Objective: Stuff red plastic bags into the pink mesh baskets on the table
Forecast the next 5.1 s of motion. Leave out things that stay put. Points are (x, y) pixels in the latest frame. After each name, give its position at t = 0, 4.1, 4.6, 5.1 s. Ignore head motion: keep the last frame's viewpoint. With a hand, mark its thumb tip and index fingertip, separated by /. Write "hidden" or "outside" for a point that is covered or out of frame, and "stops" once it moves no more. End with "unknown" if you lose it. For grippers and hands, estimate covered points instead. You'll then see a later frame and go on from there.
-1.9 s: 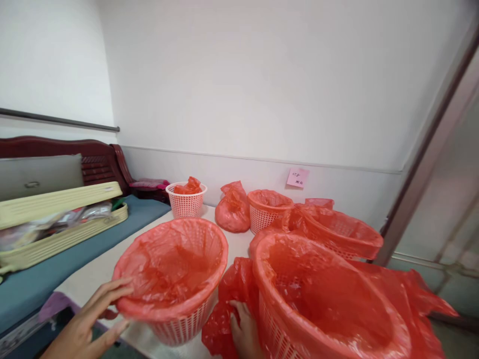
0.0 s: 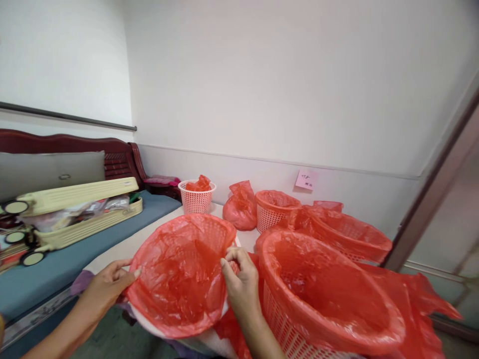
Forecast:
pink mesh basket: (183, 294) (190, 261) hidden hidden
red plastic liner bag: (183, 274) (246, 260) (244, 271) (242, 281)
left hand: (145, 275)/(136, 263) (243, 299)/(244, 282) unknown
right hand: (226, 259)/(227, 266) (238, 282)/(243, 261) unknown

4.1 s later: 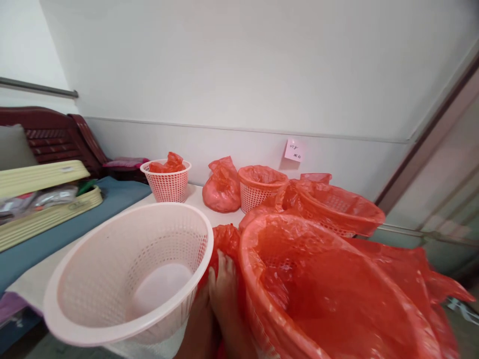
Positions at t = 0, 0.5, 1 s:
red plastic liner bag: (223, 254) (223, 265) (222, 273)

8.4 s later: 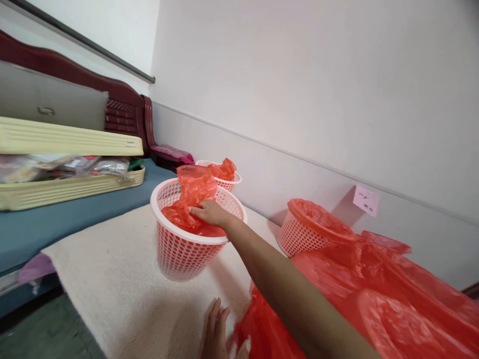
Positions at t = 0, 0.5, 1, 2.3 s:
left hand: (236, 335)/(228, 310) (238, 339)/(232, 316) (237, 342)/(231, 316) (217, 313)/(209, 299)

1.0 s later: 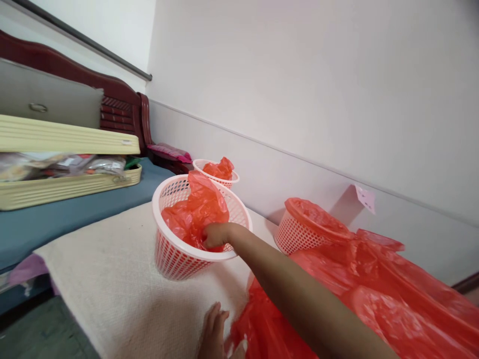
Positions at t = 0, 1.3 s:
left hand: (234, 341)/(229, 315) (214, 312)/(206, 298)

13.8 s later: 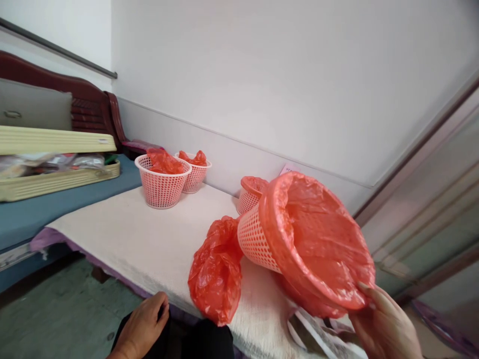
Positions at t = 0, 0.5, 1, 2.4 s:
pink mesh basket: hidden (187, 237) (175, 255) (179, 262)
red plastic liner bag: hidden (202, 217) (179, 227) (187, 222)
left hand: (167, 304)/(165, 311) (160, 305)/(162, 313) (147, 288)/(150, 290) (156, 235)/(155, 226)

